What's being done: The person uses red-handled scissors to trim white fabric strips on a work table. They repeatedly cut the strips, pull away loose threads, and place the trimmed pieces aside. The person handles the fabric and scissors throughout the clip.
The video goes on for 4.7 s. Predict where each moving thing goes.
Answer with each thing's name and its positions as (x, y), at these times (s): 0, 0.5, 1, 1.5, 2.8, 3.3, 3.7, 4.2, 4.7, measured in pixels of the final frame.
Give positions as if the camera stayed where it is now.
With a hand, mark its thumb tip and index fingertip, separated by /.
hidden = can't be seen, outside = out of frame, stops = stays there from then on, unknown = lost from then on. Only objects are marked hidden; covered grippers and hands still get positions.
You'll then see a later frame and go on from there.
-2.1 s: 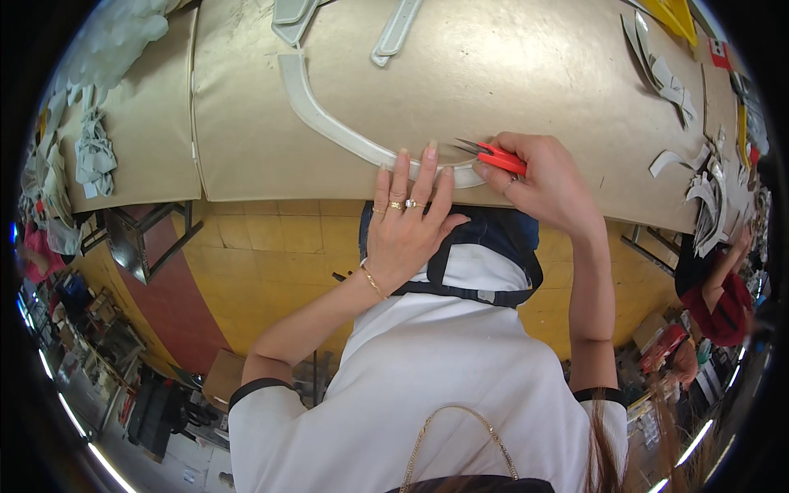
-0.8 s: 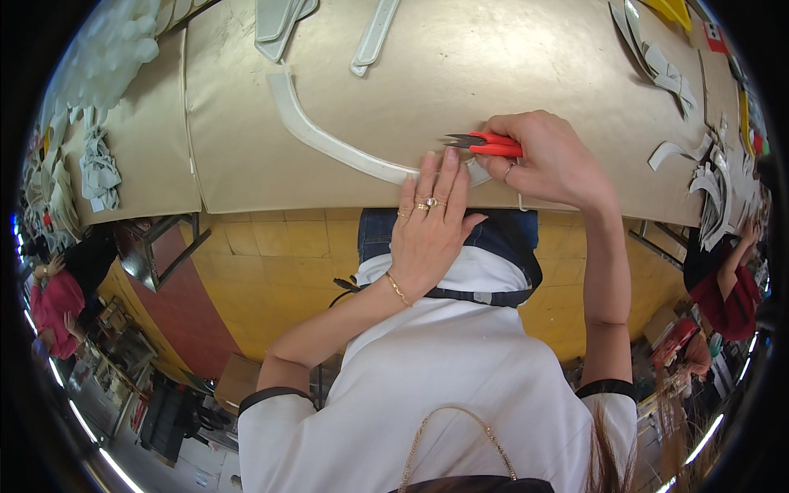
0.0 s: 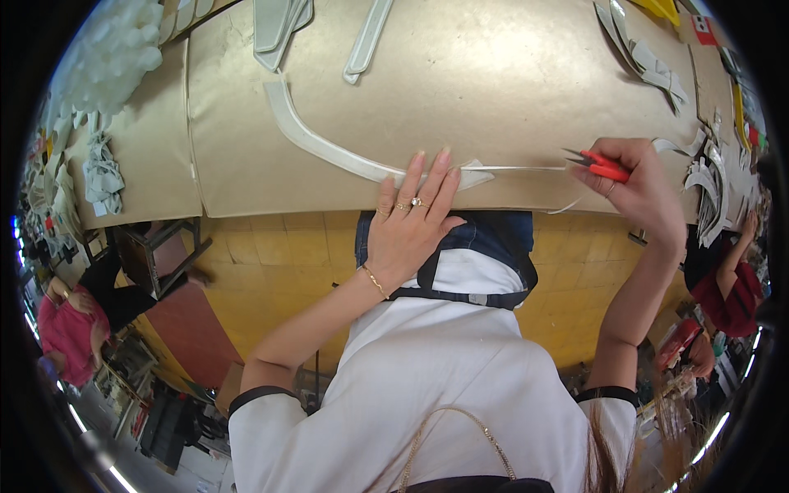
red-handled thread snips: (598, 165) (562, 117) (505, 149) (535, 184) (518, 156) (498, 172) (501, 143) (505, 132) (499, 127)
thin white piping cord: (572, 170) (556, 138) (518, 197) (519, 189) (527, 205) (530, 200) (532, 197) stops
left hand: (459, 220)/(451, 169) (476, 221)/(457, 166) (477, 217)/(458, 167) (475, 215)/(460, 166) (482, 218)/(465, 172) (482, 213)/(463, 162) (479, 214)/(463, 161) (481, 212)/(462, 161) (485, 209)/(471, 157)
right hand: (570, 170)/(594, 172) (538, 134)/(551, 112) (477, 172)/(504, 171) (529, 195)/(542, 189) (487, 168)/(501, 185) (501, 175)/(509, 159) (500, 157)/(506, 146) (493, 152)/(500, 138) (496, 151)/(509, 138)

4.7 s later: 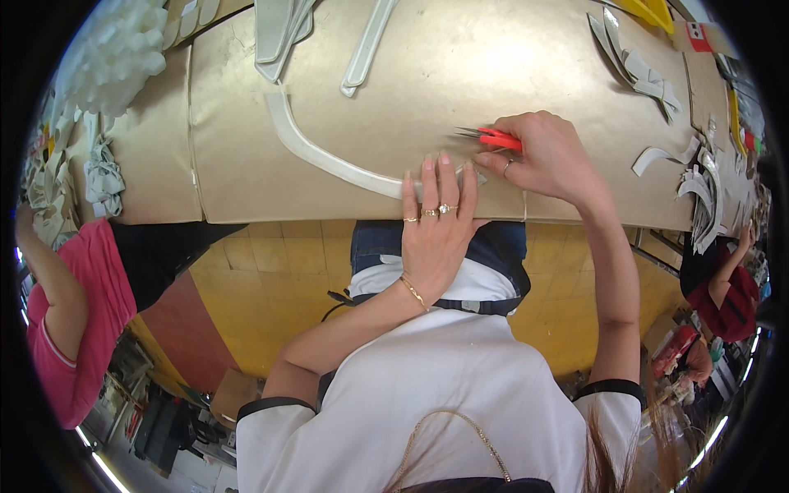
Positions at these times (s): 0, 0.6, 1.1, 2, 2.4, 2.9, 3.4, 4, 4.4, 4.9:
red-handled thread snips: (492, 138) (609, 14) (508, 168) (504, 128) (712, 273) (669, 324) (507, 211) (453, 198) (437, 183) (434, 181)
curved white fabric strip: (355, 176) (355, 176) (355, 176) (358, 183) (366, 202) (481, 134) (500, 174) stops
thin white piping cord: (524, 203) (589, 50) (576, 48) (580, 59) (592, 161) (591, 306) (452, 204) (408, 199) hidden hidden
left hand: (478, 219)/(464, 168) (477, 216)/(461, 162) (471, 215)/(460, 163) (412, 216)/(418, 182) (417, 215)/(429, 197) (513, 178)/(501, 108) (431, 212)/(437, 178) (391, 194)/(390, 189) (385, 172)/(379, 166) (385, 172)/(378, 166)
right hand: (489, 162)/(502, 149) (577, 23)/(605, 19) (508, 176)/(515, 150) (521, 136)/(499, 112) (673, 262)/(687, 259) (640, 340)/(643, 334) (459, 225)/(468, 224) (422, 207)/(438, 210) (426, 186)/(438, 185) (425, 184)/(439, 187)

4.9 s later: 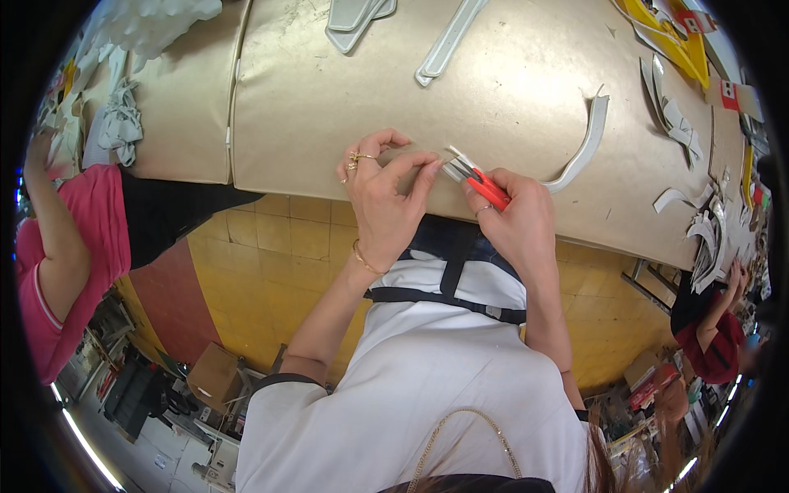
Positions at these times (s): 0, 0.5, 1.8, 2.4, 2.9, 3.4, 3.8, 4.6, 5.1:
red-handled thread snips: (481, 185) (481, 184) (479, 176) (479, 190) (479, 192) (478, 189) (477, 188) (496, 180) (477, 171)
curved white fabric strip: (546, 187) (547, 187) (539, 180) (523, 169) (523, 170) (525, 170) (525, 170) (519, 165) (516, 165)
left hand: (436, 167)/(430, 160) (436, 163)/(431, 156) (443, 218)/(441, 173) (439, 226)/(432, 176) (440, 231)/(430, 181) (436, 224)/(437, 186) (448, 231)/(448, 191) (467, 235)/(459, 193) (462, 232)/(454, 194)
right hand: (473, 186)/(483, 192) (473, 187)/(482, 191) (472, 183)/(484, 188) (471, 197)/(480, 196) (474, 202)/(482, 196) (475, 200)/(484, 195) (473, 198)/(485, 195) (495, 194)/(503, 182) (479, 191)/(485, 180)

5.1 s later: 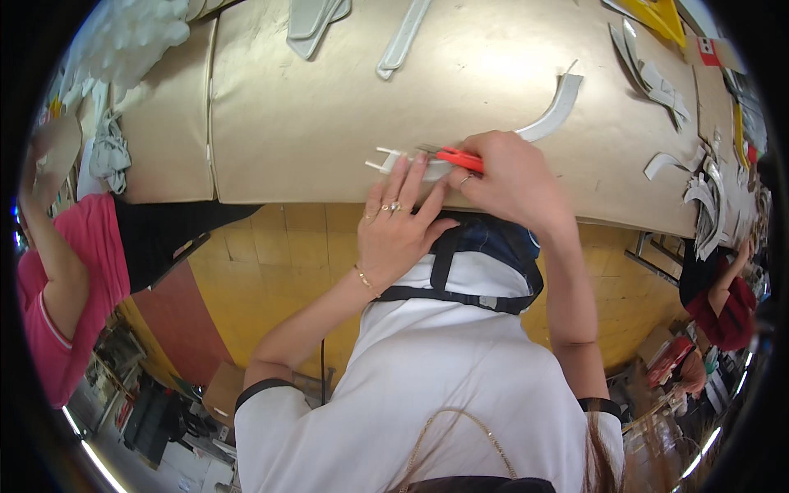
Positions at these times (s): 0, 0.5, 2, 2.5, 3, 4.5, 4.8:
red-handled thread snips: (454, 158) (434, 155) (431, 183) (461, 191) (455, 187) (494, 199) (518, 192)
curved white fabric strip: (496, 148) (479, 133) (444, 191) (438, 180) (436, 181) (444, 189) (442, 182)
left hand: (450, 223)/(435, 184) (415, 184)/(414, 161) (377, 202)/(391, 169) (372, 205)/(397, 175) (370, 207)/(405, 180) (467, 242)/(465, 202) (464, 234)/(465, 194)
right hand: (457, 177)/(464, 166) (445, 168)/(466, 167) (423, 190)/(438, 193) (454, 196)/(466, 198) (457, 195)/(463, 196) (495, 208)/(506, 208) (514, 202)/(523, 197)

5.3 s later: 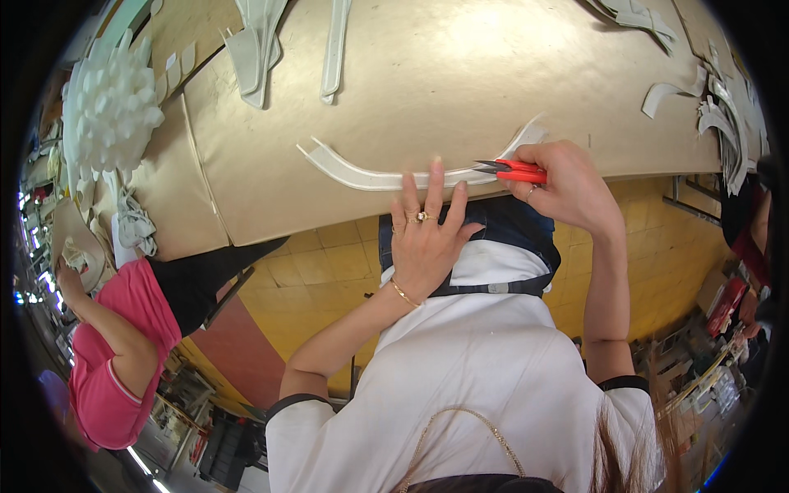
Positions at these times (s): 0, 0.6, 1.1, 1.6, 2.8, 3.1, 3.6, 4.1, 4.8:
red-handled thread snips: (512, 170) (505, 166) (474, 176) (462, 181) (471, 176) (460, 202) (484, 170) (481, 164) (497, 151)
curved white fabric strip: (428, 180) (431, 181) (410, 184) (387, 186) stops
left hand: (477, 224)/(459, 182) (502, 223)/(486, 179) (455, 223)/(452, 187) (440, 247)/(418, 194) (471, 234)/(444, 188) (466, 231)/(442, 188) (477, 232)/(450, 188) (491, 226)/(465, 180) (493, 220)/(467, 175)
right hand: (516, 184)/(516, 172) (516, 180)/(524, 174) (481, 186)/(493, 183) (463, 192)/(474, 187) (476, 188)/(484, 177) (472, 206)/(480, 191) (496, 179)/(497, 170) (492, 177)/(495, 165) (510, 162)/(513, 154)

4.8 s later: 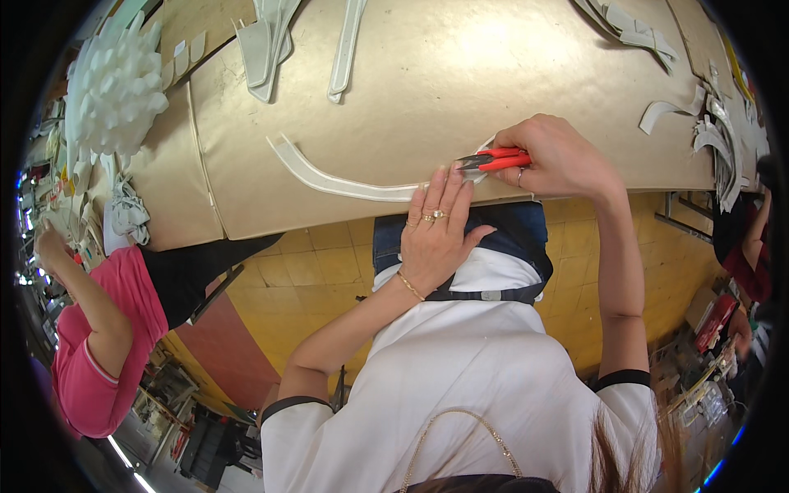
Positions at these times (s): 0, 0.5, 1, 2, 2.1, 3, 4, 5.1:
red-handled thread snips: (496, 159) (488, 154) (497, 152) (508, 132) (506, 132) (517, 71) (543, 131) (600, 147)
curved white fabric strip: (383, 194) (383, 194) (382, 189) (386, 190) (386, 190) (386, 190) (386, 190) outside
thin white piping cord: (534, 196) (535, 195) (535, 193) (546, 177) (546, 176) (558, 130) (561, 109) (563, 198)
left hand: (488, 228)/(465, 182) (483, 221)/(469, 179) (440, 244)/(428, 184) (503, 217)/(480, 167) (504, 217)/(479, 167) (506, 206)/(501, 165) (505, 212)/(499, 166) outside
right hand: (508, 171)/(512, 163) (507, 169)/(514, 163) (508, 164)/(511, 157) (518, 150)/(516, 134) (515, 149)/(515, 133) (524, 92)/(544, 73) (542, 140)/(555, 122) (588, 137)/(583, 139)

